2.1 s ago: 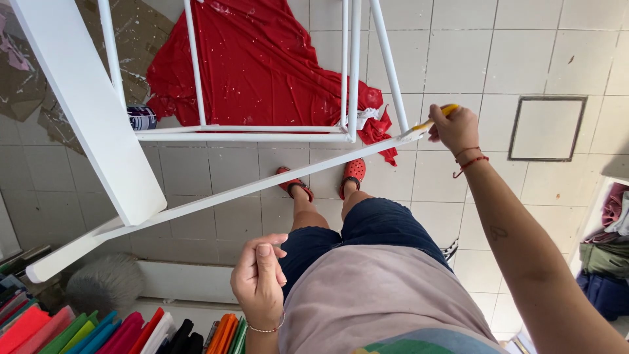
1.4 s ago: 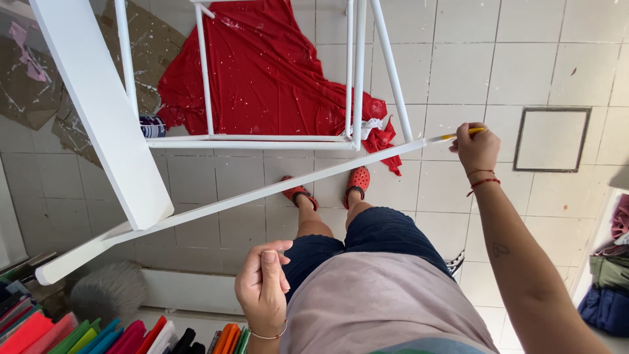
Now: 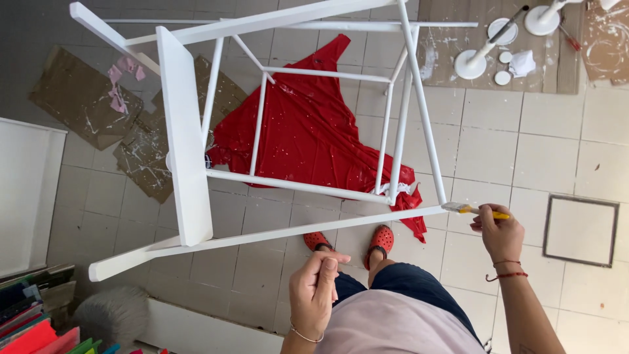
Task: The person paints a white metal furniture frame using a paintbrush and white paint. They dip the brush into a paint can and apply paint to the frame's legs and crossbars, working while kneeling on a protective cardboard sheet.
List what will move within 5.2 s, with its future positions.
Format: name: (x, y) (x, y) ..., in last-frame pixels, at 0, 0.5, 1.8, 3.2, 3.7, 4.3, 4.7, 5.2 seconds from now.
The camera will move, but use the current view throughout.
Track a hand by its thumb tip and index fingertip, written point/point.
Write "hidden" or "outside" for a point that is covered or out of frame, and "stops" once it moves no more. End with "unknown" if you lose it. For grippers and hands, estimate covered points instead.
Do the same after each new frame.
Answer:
yellow-handled paintbrush: (477, 210) (461, 219) (401, 221) (399, 224) (398, 226) (419, 206) (361, 229) (248, 275)
left hand: (328, 260)/(347, 263) (293, 263)/(315, 264) (281, 305)/(293, 316) (286, 309)/(295, 319) (285, 308)/(297, 316) (298, 295)/(311, 306) (270, 332)/(288, 343) outside
right hand: (486, 211)/(479, 212) (460, 213)/(460, 215) (409, 216)/(407, 218) (404, 219)/(404, 221) (404, 223)/(403, 224) (428, 219)/(426, 213) (380, 235)/(374, 230) (264, 300)/(258, 287)

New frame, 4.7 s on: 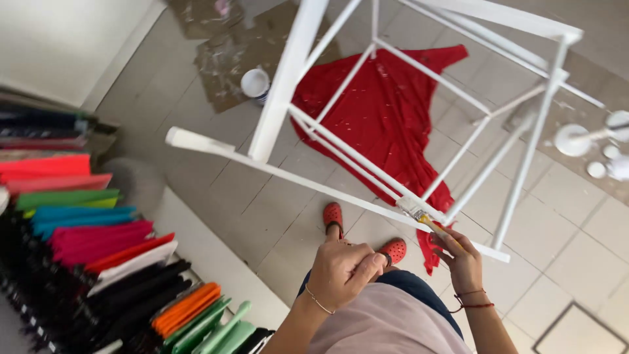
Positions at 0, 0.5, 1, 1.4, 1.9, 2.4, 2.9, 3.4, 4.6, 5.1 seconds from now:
yellow-handled paintbrush: (429, 224) (316, 207) (160, 218) (115, 188) (82, 103) (100, 67) (72, 56) (72, 54) (75, 55) (101, 92)
left hand: (376, 254)/(373, 273) (224, 280)/(237, 294) (28, 291)/(68, 296) outside/(35, 253) outside outside outside outside outside outside
right hand: (447, 238)/(441, 231) (321, 234)/(317, 222) (170, 236)/(173, 230) (126, 199)/(130, 198) (83, 121)/(89, 120) (90, 86)/(98, 87) (58, 69)/(74, 70) (58, 67)/(75, 69) (60, 67)/(77, 69) (102, 86)/(106, 92)

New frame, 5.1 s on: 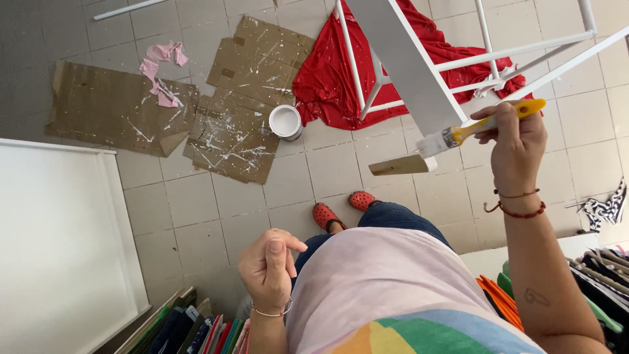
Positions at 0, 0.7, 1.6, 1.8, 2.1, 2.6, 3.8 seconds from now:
yellow-handled paintbrush: (478, 127) (511, 138) (532, 90) (494, 114) (493, 118) (545, 105) (515, 113)
left hand: (275, 241)/(302, 250) (334, 205)/(353, 223) (562, 96)/(557, 124) (571, 90)/(565, 116) (573, 93)/(566, 118) (584, 86)/(567, 121) (509, 119)/(504, 140)
right hand: (503, 106)/(489, 118) (545, 119)/(537, 127) (536, 79)/(536, 88) (503, 105)/(481, 118) (501, 112)/(477, 121) (557, 101)/(537, 114) (524, 111)/(509, 114)

